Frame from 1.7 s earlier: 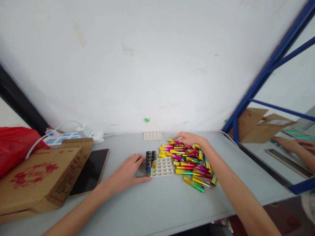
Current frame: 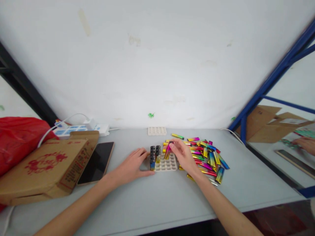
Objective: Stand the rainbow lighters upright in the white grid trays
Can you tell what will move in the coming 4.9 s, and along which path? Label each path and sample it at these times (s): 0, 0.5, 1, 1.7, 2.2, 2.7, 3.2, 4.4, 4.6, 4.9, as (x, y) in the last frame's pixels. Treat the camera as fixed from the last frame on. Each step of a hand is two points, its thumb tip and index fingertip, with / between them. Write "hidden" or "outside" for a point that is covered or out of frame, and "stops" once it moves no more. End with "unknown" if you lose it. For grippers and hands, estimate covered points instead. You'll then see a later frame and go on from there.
magenta and gold lighter: (168, 150) (176, 145) (177, 150) (163, 159) (159, 158) stops
silver and gold lighter: hidden hidden hidden hidden hidden (184, 143) (182, 137) (173, 146) (173, 145) (167, 159)
right hand: (169, 145)/(168, 144) (169, 143)/(168, 149) (168, 145)/(171, 154) (160, 160)/(167, 164) (163, 156)/(167, 159) (180, 146)/(179, 145) (178, 138)/(176, 137) (168, 144)/(173, 154) (167, 144)/(168, 150) (163, 153)/(171, 159)

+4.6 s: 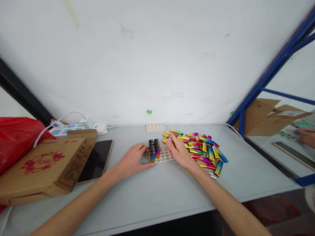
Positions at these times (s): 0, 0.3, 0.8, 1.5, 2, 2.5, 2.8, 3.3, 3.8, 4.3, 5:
silver and gold lighter: (171, 141) (166, 155) (158, 156) (153, 159) stops
red and gold lighter: hidden hidden hidden hidden hidden (198, 152) (191, 142) (175, 138) (174, 142) (168, 146) (163, 146)
white grid tray with lighters: (162, 154) (162, 154) (162, 154) (162, 154) (162, 154) (162, 154) (162, 154) (162, 154) (162, 154) (162, 154) (159, 160)
right hand: (165, 140)/(167, 146) (161, 149)/(170, 155) (155, 159)/(163, 160) (189, 136)/(188, 137) (205, 159)/(205, 158) (195, 154)/(195, 153) (194, 142)/(194, 140) (170, 130)/(169, 129) (166, 138)/(173, 149) (165, 139)/(165, 145) (160, 145)/(168, 150)

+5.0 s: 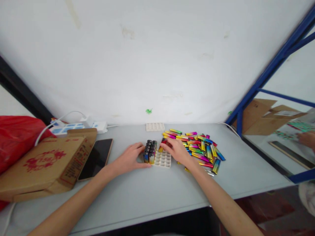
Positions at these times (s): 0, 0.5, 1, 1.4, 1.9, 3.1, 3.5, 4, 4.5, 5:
silver and gold lighter: hidden hidden hidden hidden (187, 139) (190, 134) (179, 135) (173, 147) stops
right hand: (159, 144)/(167, 149) (158, 147)/(162, 148) (158, 149)/(160, 148) (176, 137)/(173, 136) (182, 137)/(182, 137) (182, 131)/(183, 133) (173, 131)/(171, 135) (164, 140)/(173, 149) (165, 138)/(169, 146) (166, 141)/(171, 149)

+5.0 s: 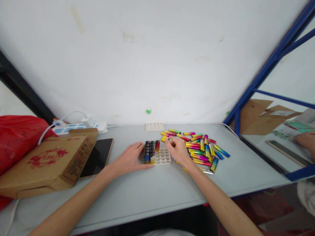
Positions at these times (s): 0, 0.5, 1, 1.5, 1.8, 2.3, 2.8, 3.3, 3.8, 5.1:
silver and gold lighter: (171, 142) (162, 150) (158, 150) (154, 144) (154, 144) (154, 144) (154, 144) (154, 144) (154, 144) hidden
green and gold lighter: (175, 131) (175, 131) (175, 131) (175, 131) (174, 128) (175, 129) (171, 141) (168, 138) (158, 142) (163, 143)
white grid tray with lighters: (158, 156) (158, 156) (158, 156) (158, 156) (158, 156) (156, 150) (157, 150) (161, 149) stops
left hand: (152, 166)/(145, 154) (152, 167)/(146, 154) (152, 167)/(146, 154) (152, 167)/(146, 154) (152, 166)/(146, 155) (151, 159)/(144, 151) (151, 159)/(144, 151) (151, 159)/(144, 152) (151, 159)/(144, 152) (149, 157)/(145, 150)
right hand: (165, 140)/(170, 148) (162, 142)/(168, 150) (155, 149)/(162, 152) (176, 131)/(176, 131) (176, 130)/(176, 129) (175, 123)/(174, 128) (167, 132)/(173, 147) (167, 132)/(163, 142) (162, 138)/(163, 144) (218, 141)/(217, 139)

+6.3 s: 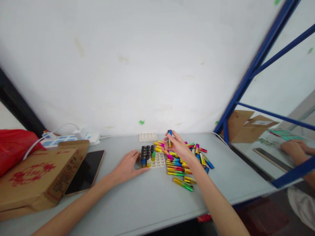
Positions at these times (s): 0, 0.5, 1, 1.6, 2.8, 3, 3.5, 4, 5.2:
blue and gold lighter: (170, 138) (164, 148) (161, 146) (156, 157) (154, 159) stops
red and gold lighter: hidden hidden hidden (175, 148) (176, 147) (177, 143) (171, 142) (168, 150) (160, 157)
right hand: (167, 135)/(165, 136) (156, 145)/(160, 154) (156, 148)/(156, 151) (152, 159)/(158, 161) (177, 148)/(178, 149) (179, 144)/(179, 143) (168, 138)/(168, 142) (161, 147)/(166, 156) (157, 155)/(162, 160)

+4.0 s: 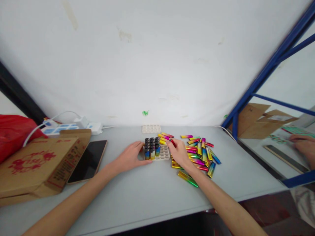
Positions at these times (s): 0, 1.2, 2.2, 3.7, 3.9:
red and gold lighter: (173, 143) (164, 149) (155, 155) stops
right hand: (165, 139)/(170, 149) (161, 147)/(166, 153) (174, 142)/(174, 140) (168, 138)/(166, 139) (168, 136)/(169, 140)

